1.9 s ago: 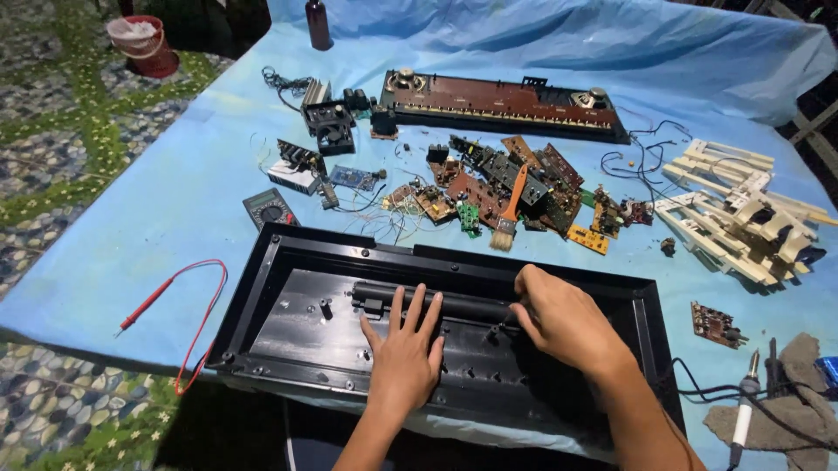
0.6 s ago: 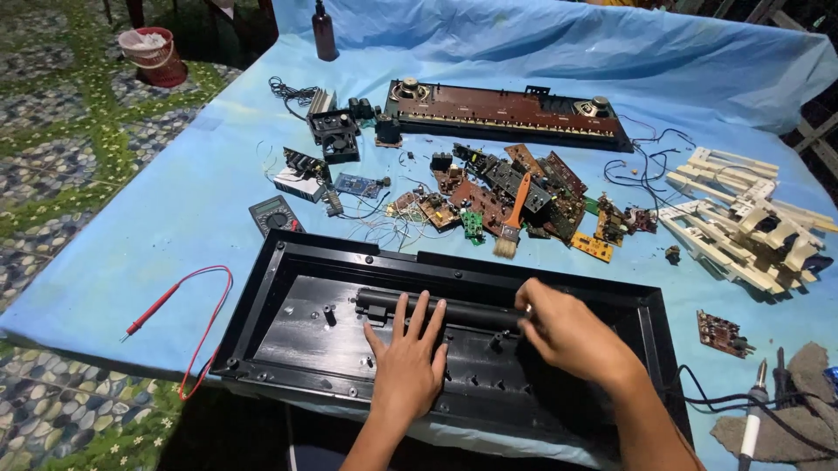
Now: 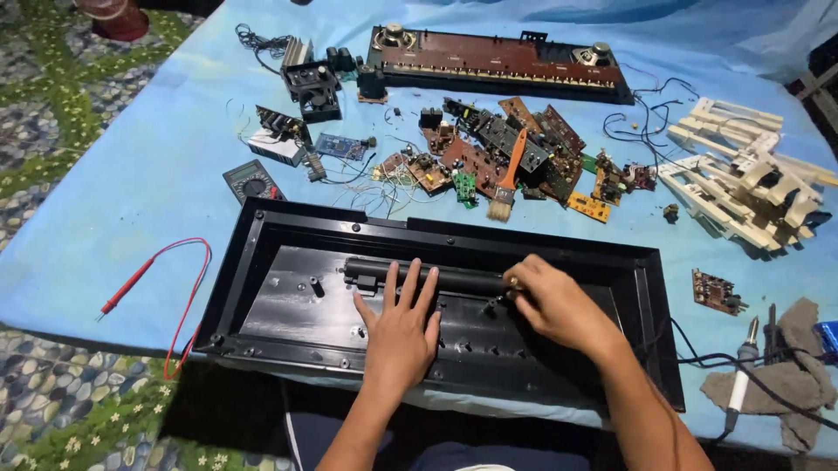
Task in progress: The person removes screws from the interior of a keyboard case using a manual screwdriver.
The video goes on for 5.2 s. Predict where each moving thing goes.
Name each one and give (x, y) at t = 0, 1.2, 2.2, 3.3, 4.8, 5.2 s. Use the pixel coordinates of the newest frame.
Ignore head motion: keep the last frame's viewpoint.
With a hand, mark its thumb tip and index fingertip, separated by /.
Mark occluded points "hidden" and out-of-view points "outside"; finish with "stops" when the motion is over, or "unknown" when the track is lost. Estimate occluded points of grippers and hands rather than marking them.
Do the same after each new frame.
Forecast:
small manual screwdriver: (511, 292) (644, 205) (648, 215) (533, 248) (529, 259) (516, 260)
left hand: (437, 314)/(434, 269) (440, 317)/(436, 270) (443, 324)/(440, 276) (447, 331)/(446, 281) (448, 337)/(446, 286) (449, 338)/(448, 286)
right hand: (521, 296)/(512, 282) (635, 220)/(641, 220) (637, 217)/(648, 226) (521, 246)/(522, 248) (520, 256)/(531, 252) (516, 258)/(531, 253)

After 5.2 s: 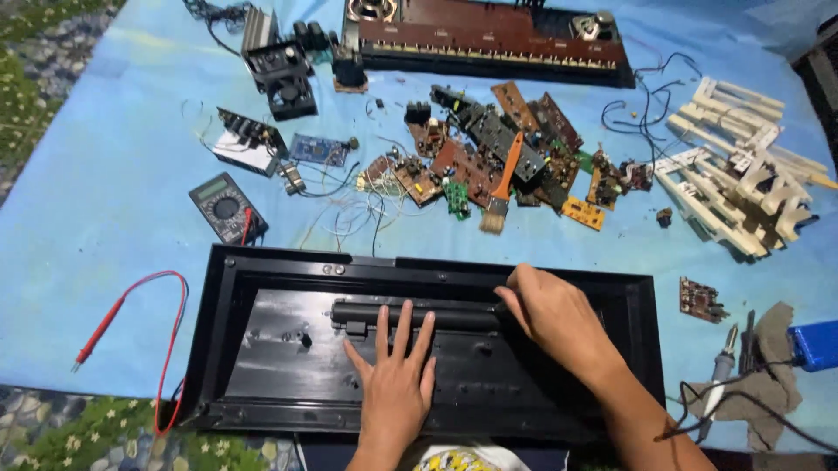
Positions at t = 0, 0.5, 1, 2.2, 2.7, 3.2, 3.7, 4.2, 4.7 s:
right hand: (505, 296)/(521, 290) (507, 295)/(516, 287) (505, 295)/(515, 283) (504, 291)/(513, 277) (497, 285)/(518, 275) (498, 283)/(516, 277) (503, 291)/(512, 279) (503, 292)/(512, 279) (499, 283)/(517, 272)

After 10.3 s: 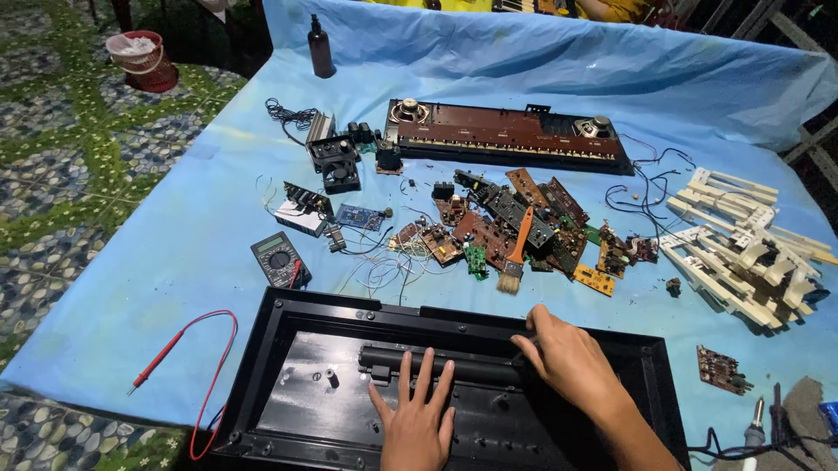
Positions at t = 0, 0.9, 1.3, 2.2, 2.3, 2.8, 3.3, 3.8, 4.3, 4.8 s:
small manual screwdriver: (525, 347) (525, 351) (528, 354) (530, 358) (531, 357) (543, 342) (561, 344) (560, 347) (559, 348) (552, 350)
left hand: (451, 414)/(451, 365) (452, 414)/(450, 365) (452, 420)/(451, 369) (407, 423)/(379, 375) (406, 425)/(378, 379) (413, 424)/(395, 381) (495, 365)/(492, 371) (508, 358)/(513, 375) (504, 359)/(504, 376) (508, 359)/(506, 383)
right hand: (517, 343)/(535, 332) (524, 348)/(533, 335) (528, 356)/(534, 338) (528, 362)/(534, 346) (525, 361)/(536, 344) (531, 344)/(540, 334) (550, 336)/(561, 332) stops

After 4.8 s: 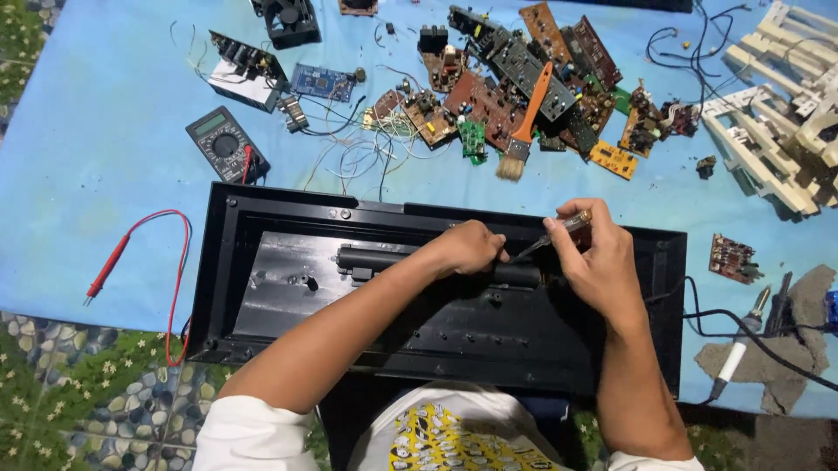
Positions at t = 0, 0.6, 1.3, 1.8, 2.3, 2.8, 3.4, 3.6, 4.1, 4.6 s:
small manual screwdriver: (557, 234) (549, 240) (549, 247) (543, 247) (535, 243) (532, 241) (533, 238) (532, 241) (528, 238) (535, 233)
left hand: (502, 237)/(497, 259) (501, 237)/(497, 262) (500, 233)/(500, 261) (500, 227)/(499, 252) (497, 222)/(498, 250) (499, 216)/(498, 246) (501, 211)/(501, 243) (504, 208)/(503, 245) (507, 204)/(503, 242) (506, 201)/(502, 240)
right hand: (550, 221)/(565, 216) (535, 238)/(545, 234) (535, 241)/(547, 243) (526, 248)/(544, 246) (525, 252)/(537, 240) (528, 246)/(539, 240) (537, 243)/(549, 234) (538, 240)/(552, 235) (535, 240)/(544, 233) (533, 235)/(551, 224)

